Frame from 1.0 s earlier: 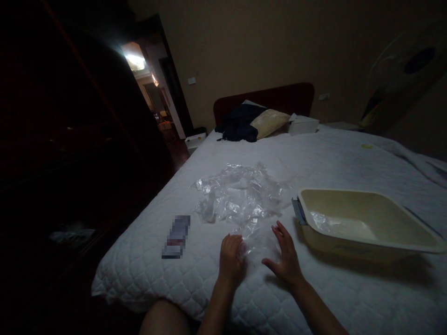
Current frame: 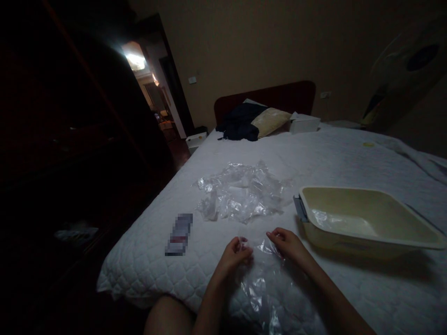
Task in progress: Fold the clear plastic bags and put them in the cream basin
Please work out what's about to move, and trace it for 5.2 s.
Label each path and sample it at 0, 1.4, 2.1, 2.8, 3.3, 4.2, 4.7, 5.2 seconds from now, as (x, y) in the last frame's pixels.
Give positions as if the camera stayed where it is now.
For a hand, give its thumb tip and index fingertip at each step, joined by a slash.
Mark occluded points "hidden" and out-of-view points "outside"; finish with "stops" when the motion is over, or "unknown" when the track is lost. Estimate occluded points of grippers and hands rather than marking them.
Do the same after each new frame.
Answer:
clear plastic bag: (269, 284) (264, 272) (265, 276) (268, 275) (271, 275) (268, 274) (268, 265) (269, 266)
left hand: (251, 249)/(246, 242) (240, 238)/(236, 241) (236, 234)/(233, 238) (241, 241)/(238, 243) (241, 238)/(237, 243) (232, 246)/(228, 249) stops
right hand: (267, 233)/(272, 242) (259, 230)/(260, 232) (270, 232)/(273, 235) (274, 229)/(275, 234) (275, 230)/(276, 231) (277, 225)/(280, 228) (236, 268)/(233, 267) (232, 272)/(229, 271)

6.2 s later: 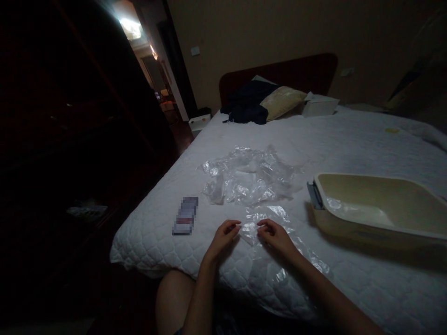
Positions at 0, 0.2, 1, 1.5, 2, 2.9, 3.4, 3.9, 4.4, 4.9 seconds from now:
clear plastic bag: (274, 259) (273, 258) (275, 257) (275, 254) (280, 256) (284, 254) (286, 256) (285, 255) (280, 255) (275, 254)
left hand: (241, 228)/(241, 224) (245, 229)/(245, 227) (243, 230)/(241, 230) (244, 230)/(243, 233) (241, 226)/(242, 230) (298, 271)/(298, 259) (301, 275)/(302, 261) (300, 272)/(298, 261) (249, 220)/(250, 217) (244, 213)/(241, 215)
right hand: (258, 230)/(257, 227) (257, 230)/(256, 231) (254, 230)/(252, 226) (252, 230)/(250, 231) (319, 244)/(319, 250) (326, 254)/(328, 262) (319, 247)/(310, 250) (311, 243)/(303, 241) (295, 216)/(293, 215) (286, 216)/(287, 218)

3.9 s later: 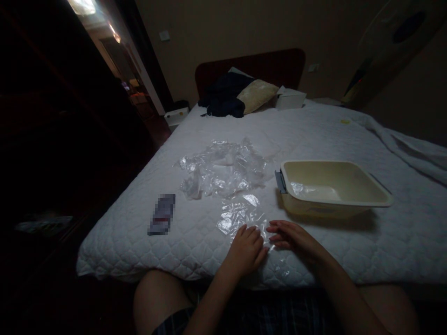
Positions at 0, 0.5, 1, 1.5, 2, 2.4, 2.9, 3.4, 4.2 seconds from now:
left hand: (267, 250)/(267, 242) (224, 211)/(225, 208) (220, 205)/(219, 208) (226, 211)/(225, 211) (226, 213)/(224, 211) (225, 213)/(224, 211) (224, 215)/(223, 212) (223, 217)/(225, 216) (222, 217)/(224, 218)
right hand: (277, 224)/(271, 224) (265, 202)/(265, 202) (258, 203)/(260, 205) (257, 208)/(258, 207) (259, 208)/(259, 206) (260, 208)/(260, 207) stops

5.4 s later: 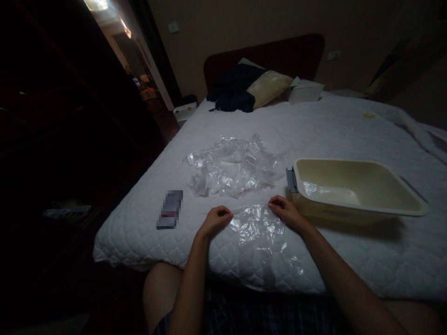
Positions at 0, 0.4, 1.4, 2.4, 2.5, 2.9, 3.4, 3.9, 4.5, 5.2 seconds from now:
clear plastic bag: (261, 244) (257, 240) (257, 240) (259, 248) (260, 248) (261, 245) (258, 247) (253, 245) (253, 238) (252, 218)
left hand: (233, 215)/(231, 216) (229, 212)/(227, 210) (227, 216)/(230, 213) (230, 249)/(238, 238) (231, 249)/(239, 238) (232, 251)/(238, 237) (230, 252)/(238, 237) (225, 250)/(231, 235) (227, 227)/(225, 220) (226, 212)/(226, 207)
right hand: (269, 205)/(270, 204) (268, 207)/(267, 204) (271, 206)/(271, 206) (287, 235)/(279, 233) (283, 228)/(276, 224) (245, 219)/(240, 215) (285, 215)/(282, 212) (291, 216)/(285, 212) (274, 219)/(275, 215) (276, 204)/(276, 195)

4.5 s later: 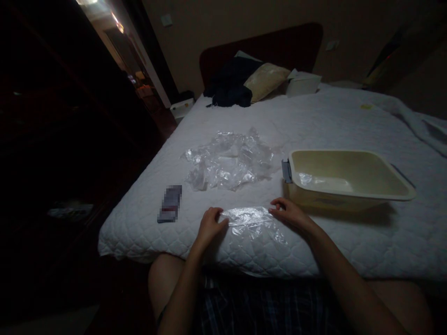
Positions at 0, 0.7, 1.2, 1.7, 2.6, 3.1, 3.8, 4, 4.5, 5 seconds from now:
clear plastic bag: (250, 228) (249, 209) (254, 221) (254, 217) (254, 217) (251, 218) (258, 218) (257, 217) (241, 213) (240, 217)
left hand: (226, 219)/(223, 212) (224, 205)/(224, 200) (226, 222)/(231, 218) (227, 230)/(235, 218) (242, 239)/(244, 219) (232, 230)/(235, 218) (252, 213)/(252, 212) (251, 211)/(250, 210) (237, 205)/(234, 205) (225, 219)/(231, 211)
right hand: (270, 210)/(271, 206) (271, 195)/(272, 187) (280, 211)/(278, 211) (283, 218)/(278, 212) (286, 203)/(282, 201) (288, 206)/(283, 202) (298, 210)/(292, 203) (298, 210)/(292, 205) (265, 209)/(265, 206) (256, 222)/(248, 216)

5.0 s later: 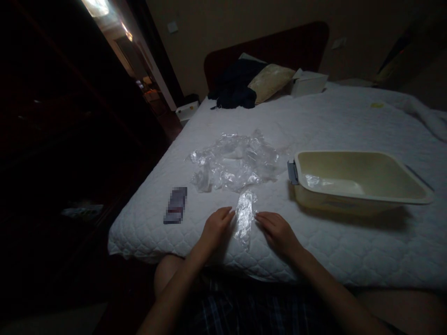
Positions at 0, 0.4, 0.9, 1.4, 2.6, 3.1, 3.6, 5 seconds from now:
clear plastic bag: (245, 219) (247, 218) (249, 225) (247, 215) (241, 209) (242, 207) (243, 214) (245, 217)
left hand: (230, 221)/(236, 213) (237, 223)/(245, 220) (239, 232)/(244, 226) (240, 220)/(242, 221) (238, 219)/(240, 215) (242, 219)/(243, 212) (243, 219)/(244, 213) (242, 223)/(241, 209)
right hand: (262, 225)/(253, 218) (259, 227)/(247, 221) (260, 231)/(252, 226) (258, 219)/(254, 217) (252, 214)/(251, 208) (252, 211)/(252, 204) (249, 211)/(242, 207) (259, 217)/(252, 216)

